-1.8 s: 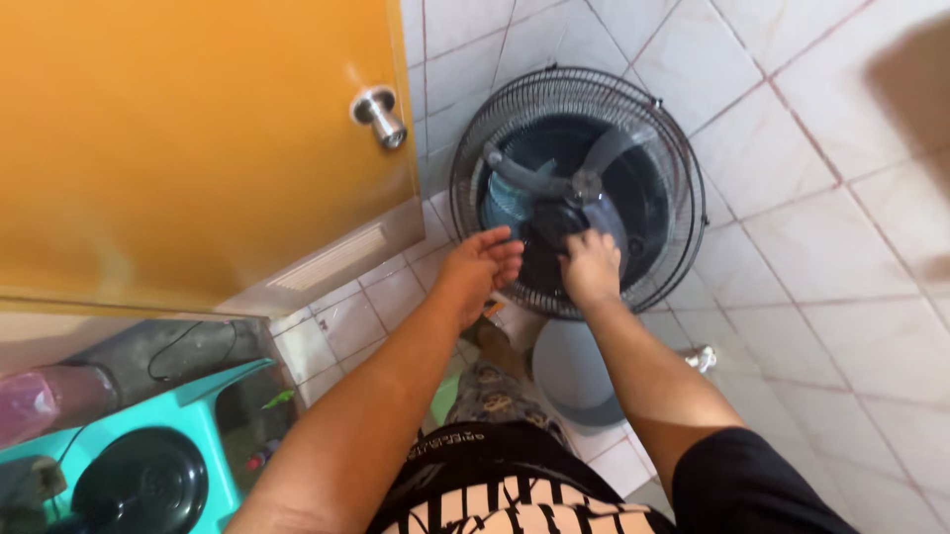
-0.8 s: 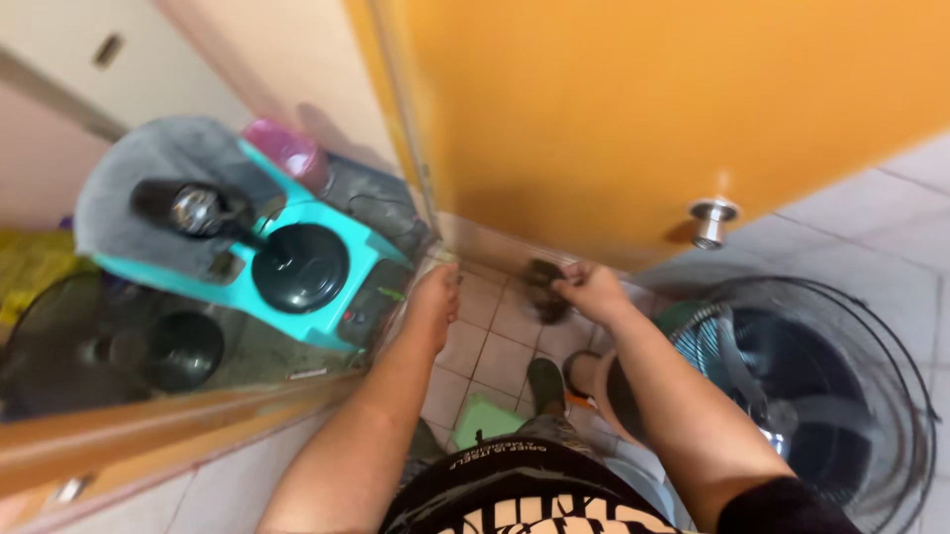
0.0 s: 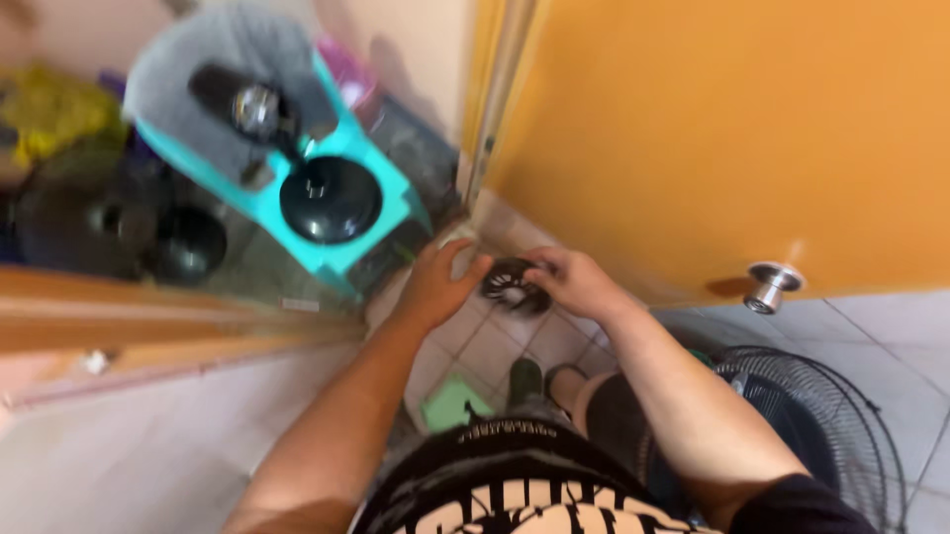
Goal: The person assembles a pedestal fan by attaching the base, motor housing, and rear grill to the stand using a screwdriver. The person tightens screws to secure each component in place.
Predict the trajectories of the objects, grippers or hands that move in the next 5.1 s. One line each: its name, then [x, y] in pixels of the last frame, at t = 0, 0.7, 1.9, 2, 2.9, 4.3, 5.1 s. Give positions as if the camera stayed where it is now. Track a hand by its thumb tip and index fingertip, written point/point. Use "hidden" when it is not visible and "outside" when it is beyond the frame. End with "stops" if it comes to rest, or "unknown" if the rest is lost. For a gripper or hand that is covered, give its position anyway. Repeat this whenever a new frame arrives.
round black vented motor cover: [514, 286] [425, 299] [452, 271] [450, 269] [364, 225] [303, 170] [310, 180]
small light green plastic stool: [453, 403] [453, 403] [477, 358] [482, 352] [425, 280] hidden hidden
left hand: [482, 261]/[470, 247] [409, 293]/[400, 296] [438, 270]/[440, 278] [436, 270]/[438, 278] [353, 234]/[345, 229] [304, 194]/[290, 191] [301, 200]/[286, 194]
right hand: [527, 271]/[518, 257] [449, 280]/[445, 280] [462, 361]/[451, 350] [461, 357]/[450, 350] [393, 207]/[386, 206] [325, 169]/[320, 160] [330, 174]/[326, 154]

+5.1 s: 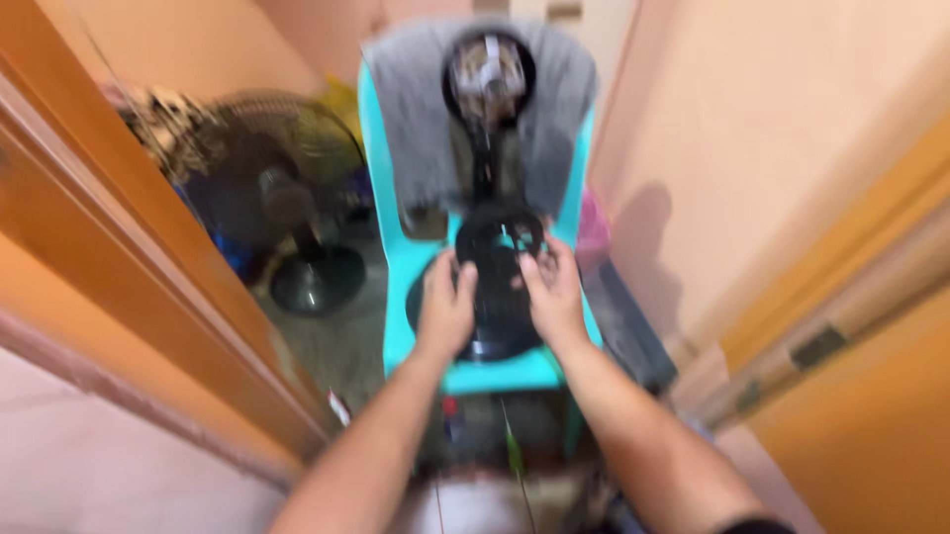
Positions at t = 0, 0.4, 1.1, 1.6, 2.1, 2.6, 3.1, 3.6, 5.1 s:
round black vented motor cover: [499, 248] [494, 160] [480, 66] [491, 90] [486, 90] [482, 88] [479, 89] [478, 94] [483, 82]
left hand: [471, 262]/[459, 245] [464, 199]/[443, 184] [451, 116]/[423, 101] [462, 139]/[431, 122] [461, 130]/[433, 124] [458, 124]/[433, 120] [456, 125]/[431, 117] [453, 127]/[430, 119] [463, 135]/[449, 134]
right hand: [526, 257]/[537, 233] [530, 192]/[545, 157] [519, 110]/[528, 79] [529, 130]/[536, 101] [518, 122]/[530, 93] [511, 118]/[526, 88] [513, 116]/[523, 90] [512, 122]/[523, 100] [509, 133]/[521, 111]

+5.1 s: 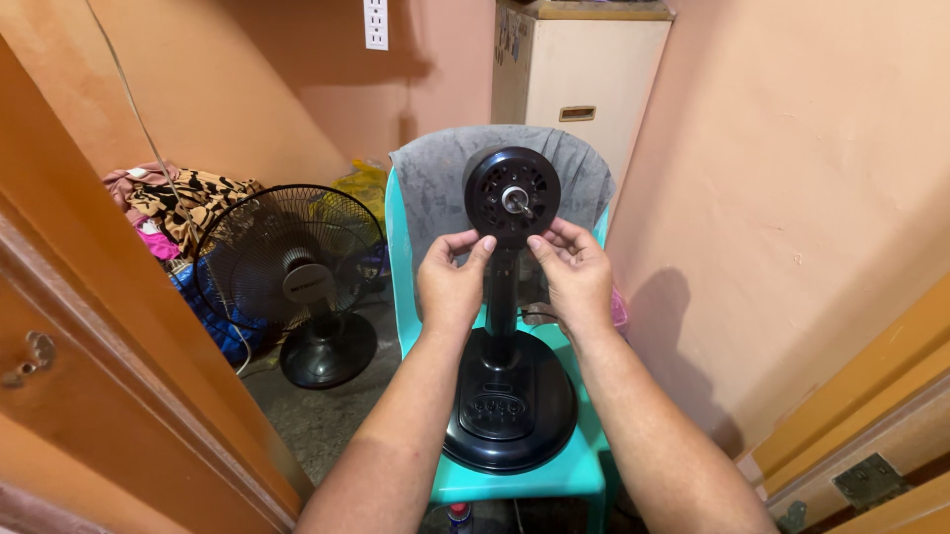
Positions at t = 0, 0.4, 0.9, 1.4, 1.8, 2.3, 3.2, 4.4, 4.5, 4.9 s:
round black vented motor cover: [512, 194] [514, 198] [518, 200] [507, 204] [507, 204] [506, 207] hidden [505, 227] stops
green-handled screwdriver: outside outside outside outside outside outside hidden outside outside [515, 494]
left hand: [490, 240]/[476, 238] [488, 241]/[479, 239] [495, 244]/[475, 231] [472, 224]/[457, 206] [474, 221]/[462, 206] [473, 235]/[447, 215] [492, 526]/[491, 513] [447, 446]/[442, 422] [444, 436]/[439, 417] [424, 388]/[434, 383]
right hand: [535, 241]/[547, 220] [537, 243]/[549, 222] [545, 244]/[550, 230] [543, 221]/[548, 200] [543, 220]/[547, 205] [548, 226]/[551, 210] outside outside outside [530, 526]/[531, 482]

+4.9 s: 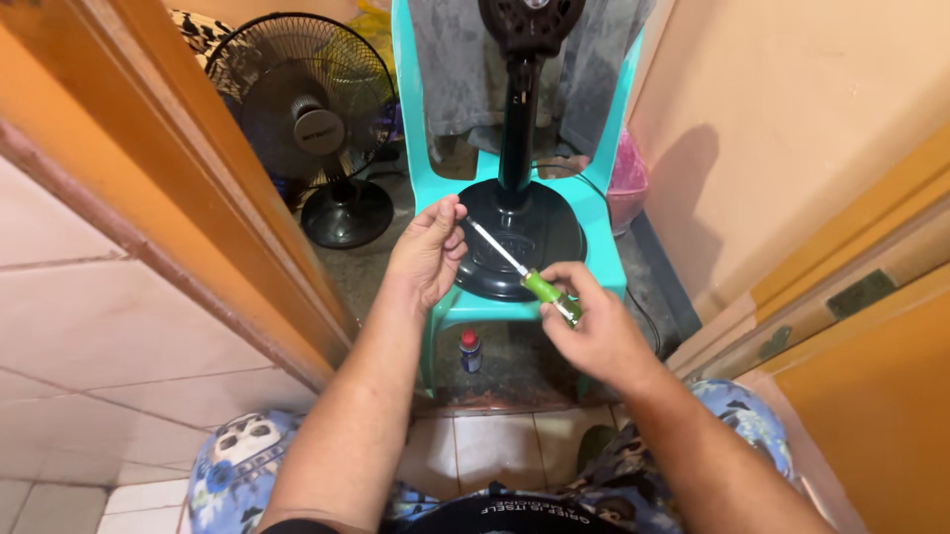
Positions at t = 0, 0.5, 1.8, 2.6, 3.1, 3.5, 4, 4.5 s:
green-handled screwdriver: [533, 280] [543, 274] [568, 267] [573, 258] [592, 252] [656, 150] [648, 49] [643, 31]
small screw: [465, 217] [483, 211] [514, 187] [517, 180] [539, 176] [581, 79] [570, 7] [573, 8]
left hand: [445, 203]/[455, 201] [475, 203]/[481, 190] [502, 180]/[516, 176] [506, 173]/[518, 169] [524, 164]/[542, 167] [567, 75]/[589, 73] [568, 11]/outside [573, 10]/outside
right hand: [544, 309]/[547, 277] [549, 302]/[553, 271] [573, 298]/[581, 266] [577, 292]/[586, 259] [593, 287]/[605, 251] [676, 208]/[679, 146] [664, 101]/[671, 54] [678, 86]/[664, 34]

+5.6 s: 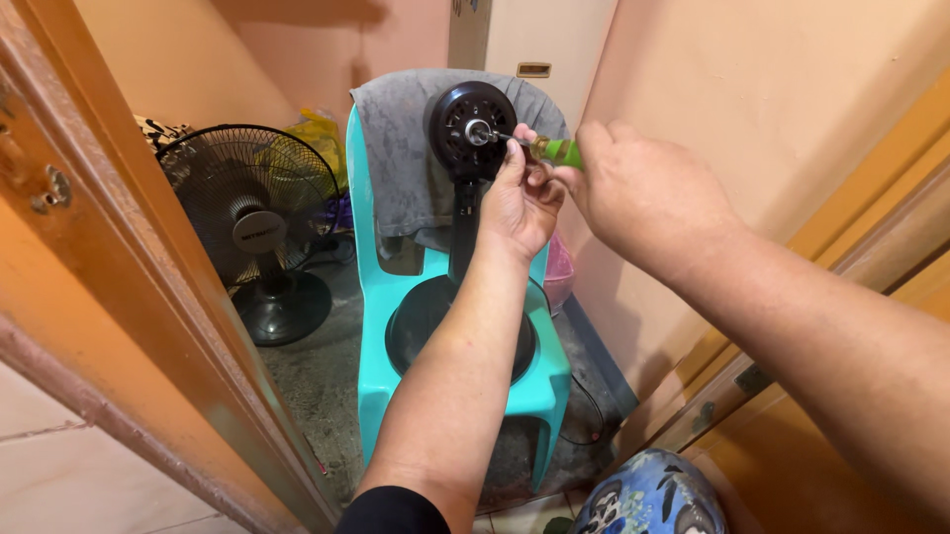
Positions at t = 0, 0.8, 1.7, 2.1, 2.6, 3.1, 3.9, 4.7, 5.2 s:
green-handled screwdriver: [546, 148] [536, 150] [546, 137] [543, 135] [539, 132] [539, 125] [528, 129] [544, 124] [539, 119]
left hand: [509, 140]/[524, 131] [502, 138]/[520, 131] [512, 142]/[535, 146] [490, 217]/[448, 204] [486, 226]/[455, 205] [484, 223]/[451, 200] stops
right hand: [565, 178]/[599, 156] [545, 175]/[576, 145] [571, 172]/[598, 139] [555, 170]/[580, 132] [554, 157]/[585, 118] [544, 156]/[588, 114] [534, 159]/[574, 117] [548, 151]/[593, 112] [546, 142]/[596, 122]

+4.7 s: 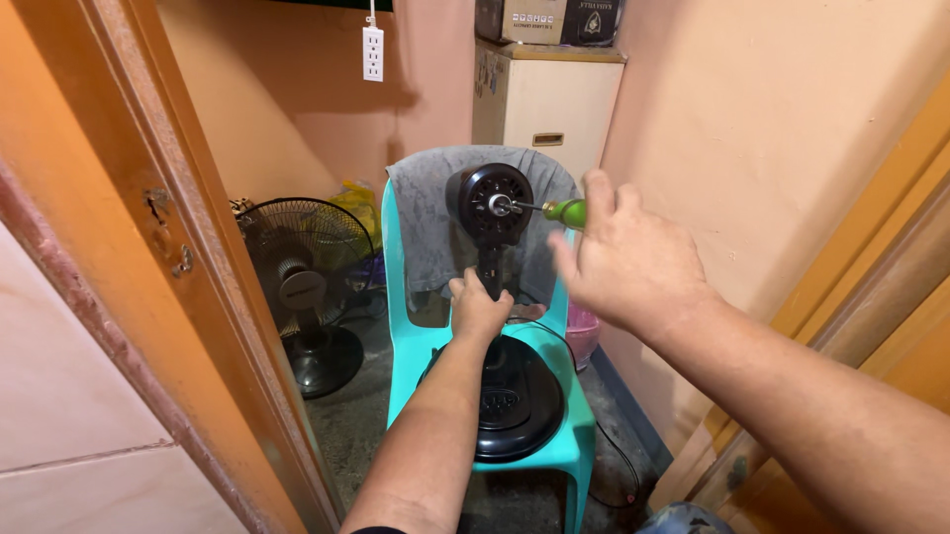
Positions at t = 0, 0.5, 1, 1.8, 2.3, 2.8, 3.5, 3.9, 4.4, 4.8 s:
green-handled screwdriver: [557, 211] [552, 207] [551, 207] [553, 210] [553, 210] [550, 208] [544, 207] [552, 210] [608, 269] [541, 399]
left hand: [507, 295]/[475, 269] [507, 296]/[475, 270] [505, 297]/[475, 271] [504, 299]/[475, 273] [503, 300]/[475, 274] [504, 301]/[473, 273] [502, 303]/[473, 275] [502, 303]/[474, 275] [472, 308]/[448, 289] [463, 344]/[447, 318]
right hand: [561, 234]/[600, 199] [560, 226]/[603, 207] [558, 223]/[603, 200] [558, 220]/[604, 205] [559, 220]/[606, 202] [553, 225]/[600, 201] [549, 219]/[590, 196] [563, 228]/[605, 205] [642, 299]/[632, 301] [569, 432]/[568, 411]

